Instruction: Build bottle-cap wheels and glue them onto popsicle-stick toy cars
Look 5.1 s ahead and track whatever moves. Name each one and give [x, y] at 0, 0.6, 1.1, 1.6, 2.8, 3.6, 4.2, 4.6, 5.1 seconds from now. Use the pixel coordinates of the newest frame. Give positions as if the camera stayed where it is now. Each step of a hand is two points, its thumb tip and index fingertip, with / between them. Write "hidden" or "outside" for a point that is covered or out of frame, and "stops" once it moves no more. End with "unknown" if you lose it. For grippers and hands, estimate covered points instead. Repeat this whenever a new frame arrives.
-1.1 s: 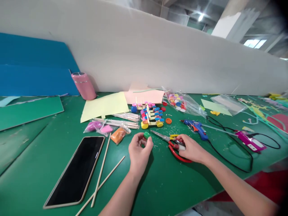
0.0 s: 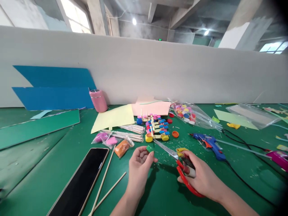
scissors with red and yellow handles: [180, 161] [175, 164] [177, 166] [176, 167] [178, 163] [177, 167] [180, 162] [177, 167] [176, 167]
green bottle cap: [149, 149] [152, 151] [153, 153] [152, 153] [154, 154] [154, 154] [154, 155] [153, 154] [153, 152]
left hand: [153, 151]/[148, 149] [156, 155]/[150, 151] [158, 161]/[152, 153] [157, 161]/[151, 151] [157, 157]/[152, 153] [155, 160]/[153, 151] stops
right hand: [179, 176]/[179, 158] [179, 186]/[178, 156] [178, 176]/[177, 161] [175, 182]/[179, 168] [175, 174]/[182, 168] [175, 177]/[178, 167] [176, 174]/[183, 169] [177, 177]/[180, 167] [176, 177]/[179, 167]

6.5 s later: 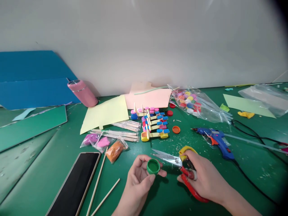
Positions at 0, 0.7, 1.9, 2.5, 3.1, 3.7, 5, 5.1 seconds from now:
scissors with red and yellow handles: [182, 164] [186, 167] [183, 182] [184, 176] [185, 173] [185, 173] [183, 171] [183, 170]
green bottle cap: [153, 167] [150, 174] [146, 176] [146, 174] [146, 174] [148, 176] [146, 176] [146, 173]
left hand: [155, 173]/[151, 163] [145, 177]/[152, 168] [141, 178]/[147, 173] [141, 175]/[146, 172] [140, 175]/[148, 168] [142, 176]/[149, 167] [143, 165]/[147, 181] [142, 163]/[149, 174]
right hand: [180, 175]/[183, 163] [186, 178]/[191, 167] [183, 199]/[182, 190] [184, 193]/[187, 181] [184, 189]/[190, 178] [184, 186]/[192, 179] [181, 181]/[189, 172] [181, 180]/[189, 172]

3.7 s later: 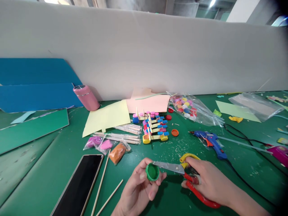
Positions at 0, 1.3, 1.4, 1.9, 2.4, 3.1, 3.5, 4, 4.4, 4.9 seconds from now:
scissors with red and yellow handles: [184, 171] [183, 170] [183, 169] [184, 167] [184, 170] [184, 168] [184, 169] [184, 167] [182, 173] [180, 178]
green bottle cap: [153, 172] [150, 172] [150, 170] [151, 164] [153, 167] [152, 166] [153, 166] [152, 166] [151, 166] [149, 167]
left hand: [147, 172]/[153, 164] [147, 163]/[152, 176] [146, 161]/[154, 170] [149, 163]/[155, 163] [150, 163]/[158, 164] [149, 162]/[156, 169] [150, 163]/[155, 167] [149, 162]/[152, 167] [147, 162]/[149, 168] [146, 163]/[148, 170]
right hand: [184, 183]/[191, 176] [182, 179]/[188, 171] [181, 178]/[188, 171] [182, 177]/[187, 165] [183, 183]/[190, 175] [182, 183]/[185, 172] [183, 179]/[190, 171] [183, 176]/[190, 170] [180, 181]/[187, 179] [180, 191]/[180, 187]

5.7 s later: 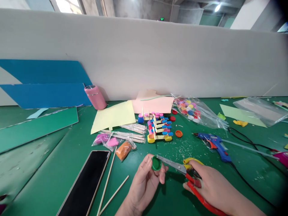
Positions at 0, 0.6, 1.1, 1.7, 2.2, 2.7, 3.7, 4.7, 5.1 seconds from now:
scissors with red and yellow handles: [186, 172] [192, 167] [203, 167] [199, 171] [207, 174] stops
green bottle cap: [156, 163] [157, 165] [151, 158] [159, 161] [165, 166] [163, 166] [160, 174] [153, 177] [153, 182]
green bottle cap: hidden hidden hidden hidden hidden hidden [173, 147] [160, 162] [162, 166]
left hand: [153, 159]/[156, 166] [155, 160]/[160, 170] [148, 155]/[154, 150] [159, 161]/[161, 151] [168, 170]/[166, 161] [167, 169]/[167, 158] [162, 168]/[162, 170] [159, 160]/[161, 167] [158, 163]/[156, 181]
right hand: [185, 184]/[190, 177] [185, 177]/[192, 177] [200, 174]/[202, 169] [203, 181]/[200, 170] [178, 124]/[175, 121] unknown

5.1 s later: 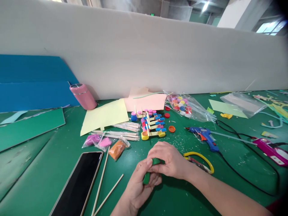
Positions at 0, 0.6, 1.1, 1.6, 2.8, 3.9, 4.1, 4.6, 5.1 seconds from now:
scissors with red and yellow handles: [190, 162] [190, 162] [190, 162] [190, 162] [187, 163] [178, 168] [177, 169] [176, 169] [176, 173]
green bottle cap: [147, 178] [147, 177] [148, 175] hidden hidden hidden [148, 172] stops
green bottle cap: [156, 161] [155, 161] [155, 158] [161, 152] [154, 157] [151, 154] [152, 156] [152, 158] [151, 158]
left hand: [151, 159]/[150, 176] [154, 161]/[156, 164] [151, 155]/[155, 164] [158, 167]/[160, 165] [155, 160]/[157, 153] [154, 161]/[150, 150] [155, 163]/[151, 152] stops
right hand: [148, 169]/[147, 165] [163, 158]/[157, 154] [160, 160]/[161, 165] [165, 153]/[166, 159] [205, 176]/[192, 158] [182, 193]/[181, 161] [179, 188]/[180, 163] [178, 183]/[177, 170] [177, 186]/[179, 186]

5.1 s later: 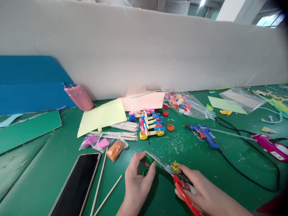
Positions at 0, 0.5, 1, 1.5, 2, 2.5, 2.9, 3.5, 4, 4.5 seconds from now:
scissors with red and yellow handles: [175, 174] [181, 168] [177, 170] [175, 175] [181, 168] [183, 161] [182, 168] [177, 171] [180, 160] [171, 151]
green bottle cap: [149, 159] [151, 158] [151, 158] [148, 158] [151, 158] [153, 160] [151, 157] [149, 159] [150, 159] [157, 161]
left hand: [154, 163]/[148, 154] [153, 164]/[149, 154] [151, 163]/[148, 153] [150, 161]/[148, 154] [153, 162]/[148, 154] [154, 165]/[152, 155] [152, 162]/[148, 153] [150, 163]/[146, 157] [152, 164]/[148, 156] [161, 169]/[154, 156]
right hand: [176, 187]/[178, 186] [183, 186]/[183, 174] [178, 185]/[180, 170] [175, 189]/[179, 188] [181, 183]/[181, 170] [184, 168]/[187, 160] [182, 182]/[183, 170] [175, 185]/[181, 176] [179, 171]/[185, 171] [162, 158]/[166, 156]

